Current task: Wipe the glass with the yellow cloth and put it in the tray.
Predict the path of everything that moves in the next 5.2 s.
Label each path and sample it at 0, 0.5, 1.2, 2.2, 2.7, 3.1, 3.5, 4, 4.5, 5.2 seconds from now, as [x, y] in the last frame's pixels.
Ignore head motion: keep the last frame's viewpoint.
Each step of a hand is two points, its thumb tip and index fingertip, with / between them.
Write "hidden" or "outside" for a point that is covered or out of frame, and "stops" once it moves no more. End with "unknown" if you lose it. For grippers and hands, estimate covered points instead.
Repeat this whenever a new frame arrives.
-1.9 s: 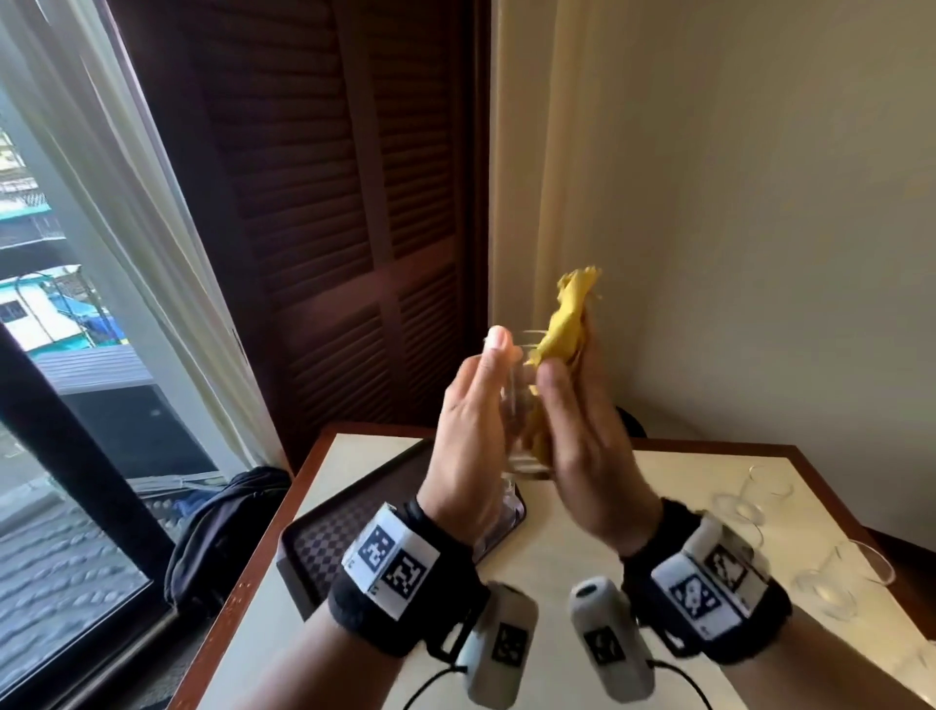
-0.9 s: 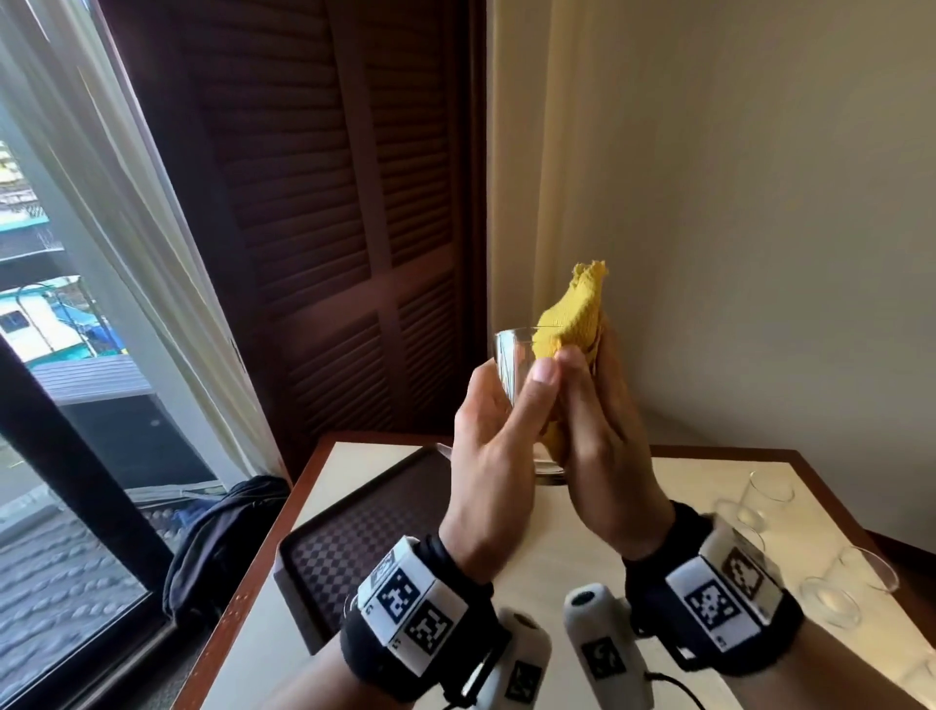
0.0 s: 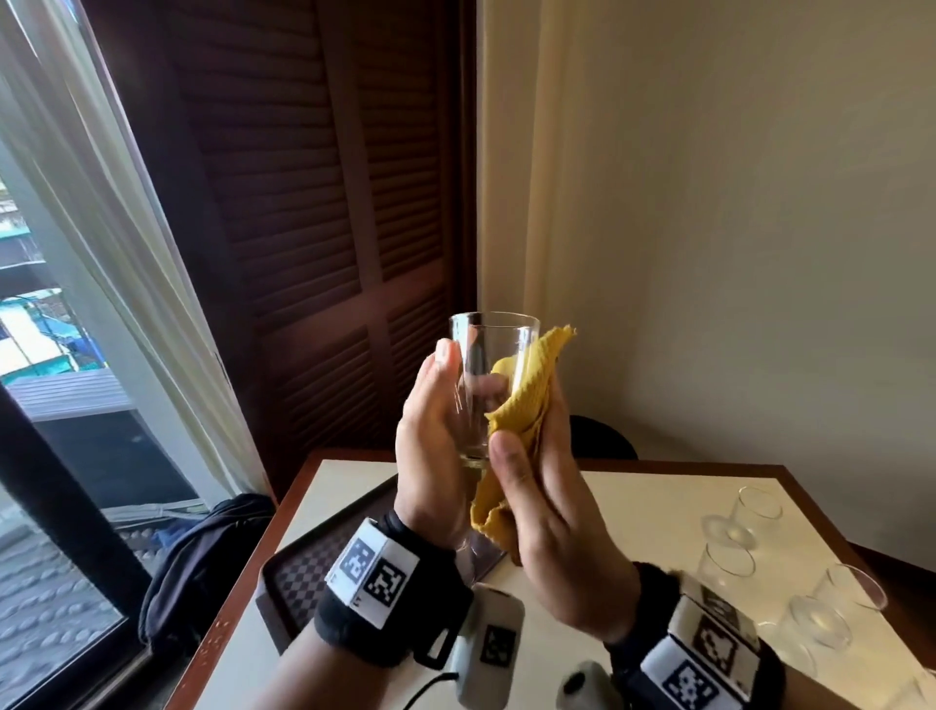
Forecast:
yellow cloth: [524, 403] [550, 363] [527, 398] [556, 373] [540, 457] [574, 457] [557, 459] [551, 518] [520, 502] [541, 365]
clear drinking glass: [493, 386] [512, 397] [498, 410] [521, 430] [507, 453] [491, 476] [461, 446] [504, 450] [477, 424] [496, 426]
left hand: [452, 341]/[499, 350] [486, 358]/[508, 359] [461, 360]/[497, 359] [483, 392]/[531, 396] [544, 502]/[529, 419] [513, 529]/[515, 429] [481, 484]/[477, 410] [554, 489]/[501, 410] [535, 449]/[470, 382] [499, 369]/[529, 392]
right hand: [502, 433]/[508, 353] [548, 383]/[527, 338] [523, 414]/[502, 370] [541, 399]/[541, 348] [560, 447]/[522, 450] [586, 413]/[559, 408] [582, 457]/[545, 434] [547, 438]/[485, 432] [538, 442]/[500, 435] [520, 427]/[538, 351]

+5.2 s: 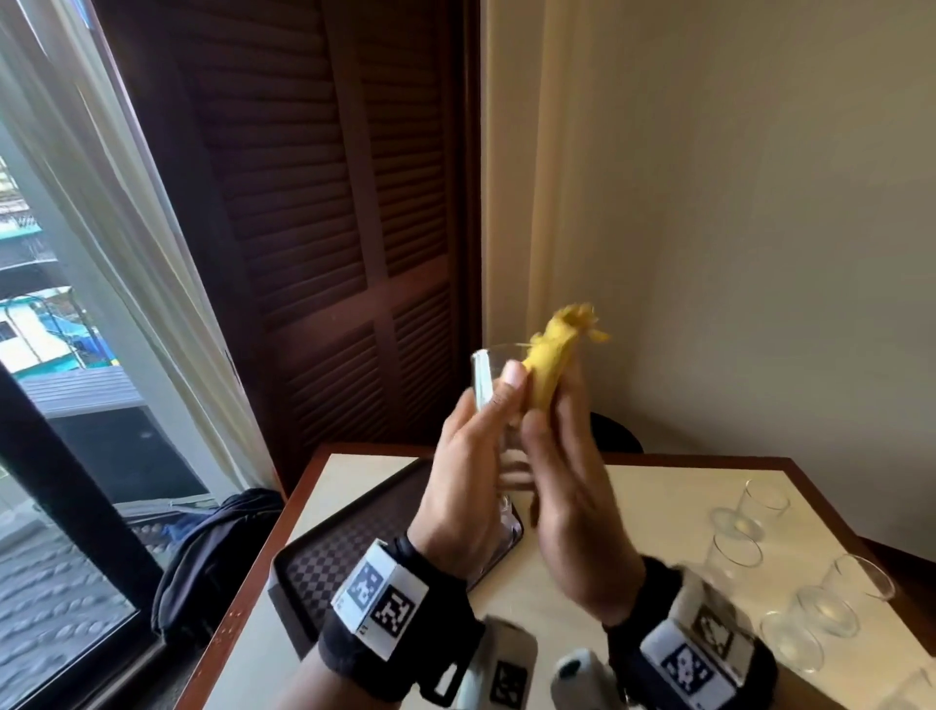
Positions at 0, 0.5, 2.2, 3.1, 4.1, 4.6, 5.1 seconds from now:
yellow cloth: [553, 354] [513, 349] hidden hidden hidden hidden hidden
clear drinking glass: [507, 416] [494, 404] hidden hidden [425, 514] stops
left hand: [511, 359]/[540, 383] [473, 358]/[507, 367] unknown
right hand: [533, 415]/[549, 341] [515, 399]/[526, 325] unknown

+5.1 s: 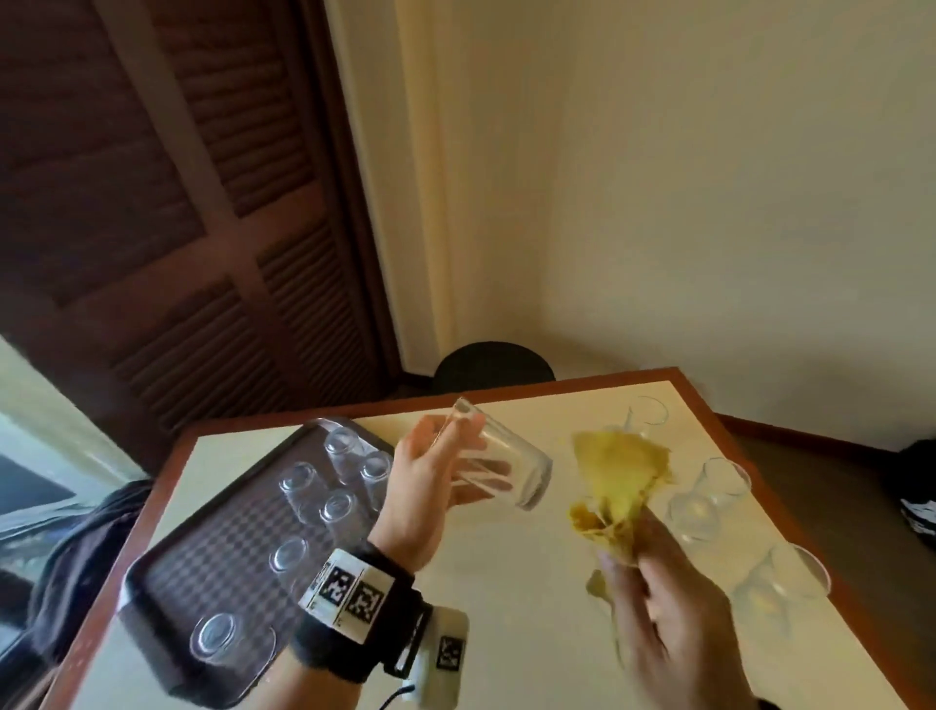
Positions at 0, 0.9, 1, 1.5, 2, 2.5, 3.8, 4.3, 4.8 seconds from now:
yellow cloth: hidden [270, 455] [268, 443] [275, 439] [298, 468] [285, 381] [326, 351] [295, 358] [299, 368]
clear drinking glass: hidden [246, 496] [265, 546] [282, 480] [276, 453] [294, 462] [301, 444] [275, 404] [271, 398]

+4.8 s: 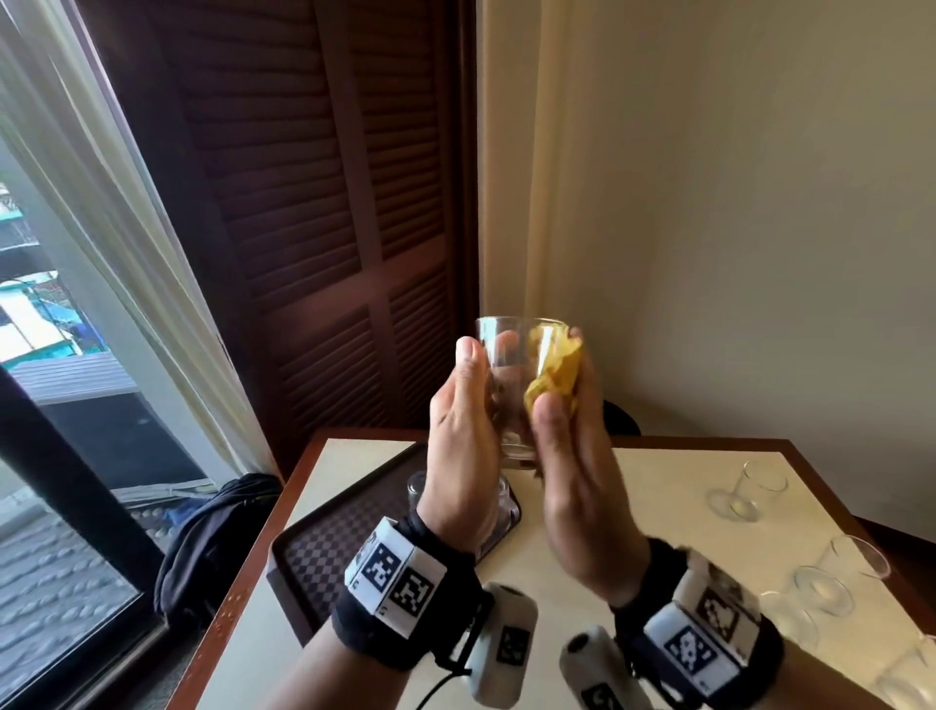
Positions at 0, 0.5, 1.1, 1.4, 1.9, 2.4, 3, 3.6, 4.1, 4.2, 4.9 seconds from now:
yellow cloth: [556, 369] [569, 329] [532, 379] [534, 389] [546, 386] [579, 420] [524, 473] [499, 417] [490, 489] hidden hidden
clear drinking glass: [519, 391] [534, 398] [503, 374] [506, 379] [525, 390] [509, 422] [472, 374] [489, 416] [446, 430] hidden hidden
left hand: [462, 344]/[529, 350] [503, 344]/[544, 354] [492, 335]/[491, 340] [453, 340]/[500, 360] [517, 345]/[525, 371] [532, 461]/[527, 369] [532, 408]/[469, 338] [458, 367]/[520, 385] [434, 402]/[468, 424] unknown
right hand: [549, 402]/[548, 343] [568, 363]/[555, 318] [536, 415]/[545, 349] [524, 426]/[542, 355] [546, 422]/[549, 353] [610, 377]/[568, 385] [553, 415]/[502, 410] [512, 434]/[501, 385] [486, 507]/[461, 454] unknown

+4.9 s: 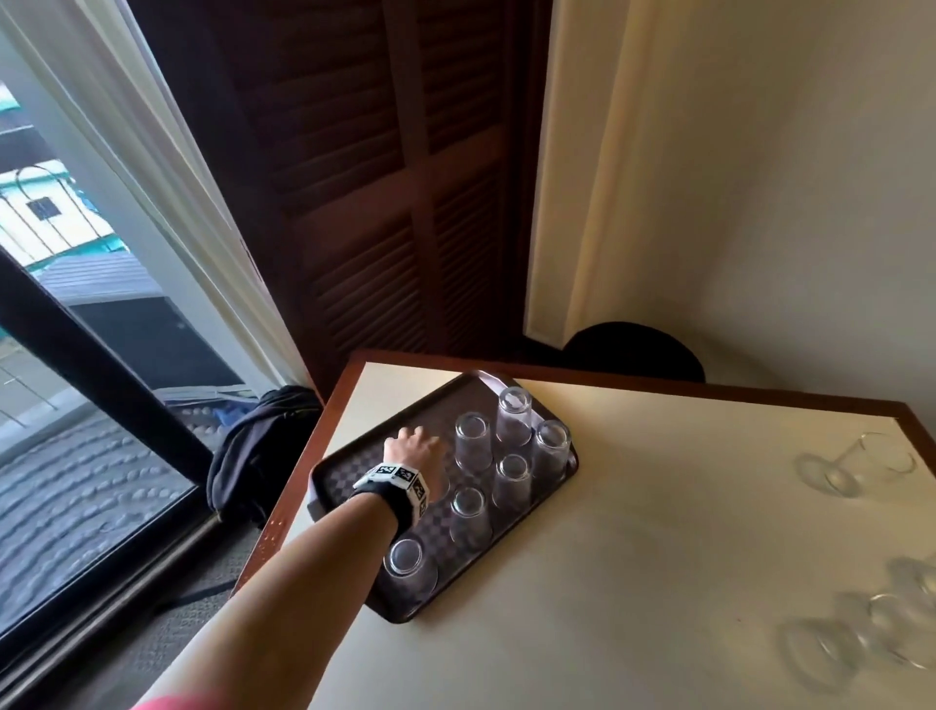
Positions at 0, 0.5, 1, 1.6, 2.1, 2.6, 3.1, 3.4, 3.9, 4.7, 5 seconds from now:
yellow cloth: hidden hidden hidden hidden hidden [929, 491] outside outside [901, 506] outside outside
clear drinking glass: [886, 634] [886, 634] [886, 634] [886, 634] [877, 574] [855, 443] [875, 523] [886, 525] [855, 423] [924, 442] [870, 406]

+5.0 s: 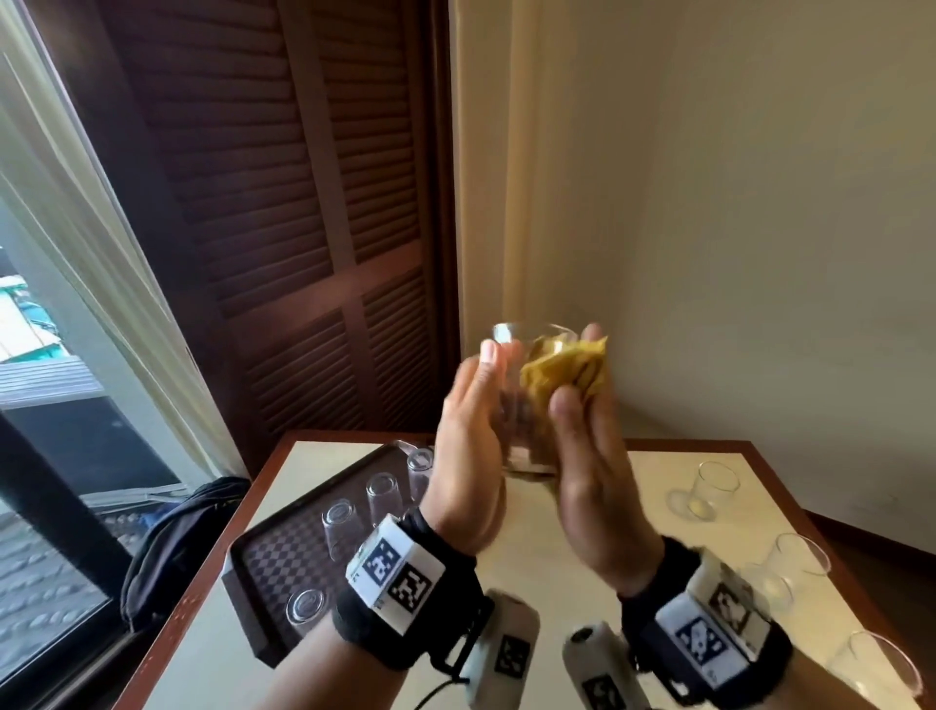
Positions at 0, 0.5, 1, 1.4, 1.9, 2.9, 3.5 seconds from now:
yellow cloth: [562, 373] [563, 351] [520, 422] [536, 412] [529, 413] [575, 410] [558, 457]
clear drinking glass: [531, 398] [533, 412] [514, 375] [525, 381] [537, 404] [487, 435] [503, 469]
left hand: [493, 337]/[523, 352] [475, 350]/[546, 357] [480, 322]/[524, 334] [485, 330]/[513, 341] [509, 355]/[559, 366] [512, 482]/[497, 382] [516, 509]/[528, 413]
right hand: [561, 393]/[591, 328] [565, 385]/[599, 315] [523, 449]/[561, 362] [541, 435]/[578, 354] [539, 424]/[556, 341] [574, 427]/[572, 396] [569, 455]/[552, 436]

